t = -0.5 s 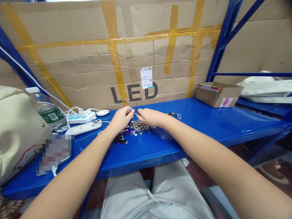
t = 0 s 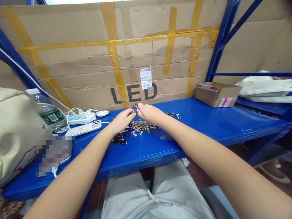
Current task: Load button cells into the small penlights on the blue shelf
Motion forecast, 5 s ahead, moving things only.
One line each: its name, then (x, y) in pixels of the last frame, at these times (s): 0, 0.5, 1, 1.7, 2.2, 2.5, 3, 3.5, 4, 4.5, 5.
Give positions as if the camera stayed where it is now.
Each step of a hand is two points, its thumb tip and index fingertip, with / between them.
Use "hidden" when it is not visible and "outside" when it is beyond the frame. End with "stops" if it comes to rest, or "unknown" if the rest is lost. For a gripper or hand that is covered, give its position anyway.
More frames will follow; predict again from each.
black penlight: hidden hidden hidden hidden (127, 117) (129, 114) (132, 116) stops
left hand: (136, 113)/(134, 118) (133, 109)/(133, 114) (133, 108)/(135, 107) (132, 109)/(133, 106) (128, 118)/(128, 118) (130, 115)/(131, 114) (133, 119)/(134, 117) (136, 121)/(137, 119) stops
right hand: (138, 110)/(139, 109) (135, 112)/(139, 111) (135, 110)/(138, 116) (146, 108)/(146, 109) (146, 122)/(145, 122) (146, 123)/(144, 123) (146, 124)/(145, 124) (139, 113)/(139, 115) (139, 113)/(138, 114) (142, 123)/(142, 123) (138, 114)/(139, 113)

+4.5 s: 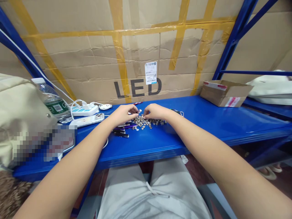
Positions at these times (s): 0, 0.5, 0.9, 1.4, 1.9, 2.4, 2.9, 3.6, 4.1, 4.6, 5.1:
right hand: (145, 118)/(144, 118) (141, 108)/(142, 108) (141, 108)/(141, 110) (140, 105)/(141, 109) (140, 107)/(139, 111) (145, 113)/(141, 114) (145, 111)/(142, 112) (141, 109)/(139, 111) (145, 108)/(143, 108) (152, 114)/(150, 114) (149, 112)/(149, 113)

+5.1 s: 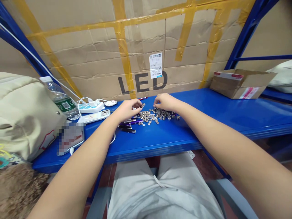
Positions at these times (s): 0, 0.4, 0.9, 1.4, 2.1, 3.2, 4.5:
silver penlight end cap: hidden (155, 108) (147, 101) (146, 104) (145, 102) (145, 100) (145, 103)
left hand: (141, 109)/(143, 107) (141, 108)/(143, 106) (142, 109)/(144, 106) (143, 109)/(145, 106) (142, 104)/(144, 102) (142, 103)/(143, 101) (141, 106)/(143, 102)
right hand: (155, 107)/(155, 107) (155, 108)/(156, 109) (148, 101)/(148, 103) (149, 104)/(149, 104) (147, 101)/(150, 104) (156, 97)/(158, 101) (180, 103)/(182, 104)

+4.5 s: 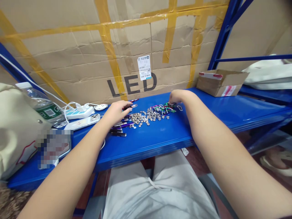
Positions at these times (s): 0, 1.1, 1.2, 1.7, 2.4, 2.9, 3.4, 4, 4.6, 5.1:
black carabiner clip: (171, 103) (134, 102) (135, 103) (135, 98) (133, 101) (135, 100) stops
dark red penlight: hidden hidden hidden hidden hidden (118, 109) (121, 109) (124, 105) (127, 108) (129, 108)
left hand: (131, 109)/(133, 105) (131, 105)/(128, 109) (132, 106)/(128, 109) (134, 109)/(131, 113) (133, 104)/(130, 106) (122, 106)/(123, 106) (121, 110)/(121, 109) (128, 109)/(128, 108) (132, 112)/(132, 110) (129, 109)/(133, 106)
right hand: (170, 104)/(171, 104) (133, 107)/(135, 109) (134, 108)/(136, 110) (137, 102)/(138, 104) (146, 90)/(145, 89) (146, 98)/(145, 99) (145, 106)/(143, 106) (138, 105)/(137, 105) (131, 107)/(129, 107) (142, 108)/(140, 106)

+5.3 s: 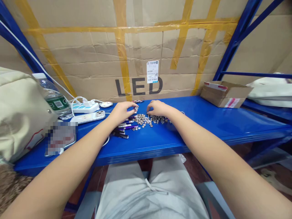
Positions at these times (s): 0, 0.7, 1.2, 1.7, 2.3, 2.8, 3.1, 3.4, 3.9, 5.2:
right hand: (148, 113)/(147, 112) (146, 115)/(145, 115) (145, 109)/(144, 109) (139, 107)/(137, 107) (143, 105)/(141, 104) (139, 109)/(136, 108) (138, 109)/(136, 109) (142, 103)/(141, 103) (148, 116)/(148, 115) (146, 113)/(146, 113)

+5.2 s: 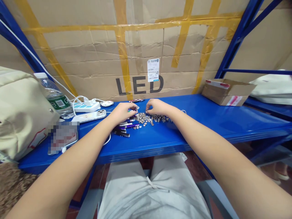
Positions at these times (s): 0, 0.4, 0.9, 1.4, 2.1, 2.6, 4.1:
silver penlight end cap: hidden hidden hidden (152, 109) (140, 104) (141, 105) (142, 103)
left hand: (136, 111)/(138, 110) (138, 112)/(140, 111) (137, 112)/(138, 110) (137, 112)/(138, 110) (139, 109)/(141, 108) (138, 106)/(138, 107) (139, 105)/(139, 104)
right hand: (147, 112)/(146, 112) (140, 109)/(138, 108) (151, 104)/(150, 103) (155, 109)/(152, 110) (141, 103)/(142, 105) (142, 105)/(145, 107) (142, 102)/(144, 105)

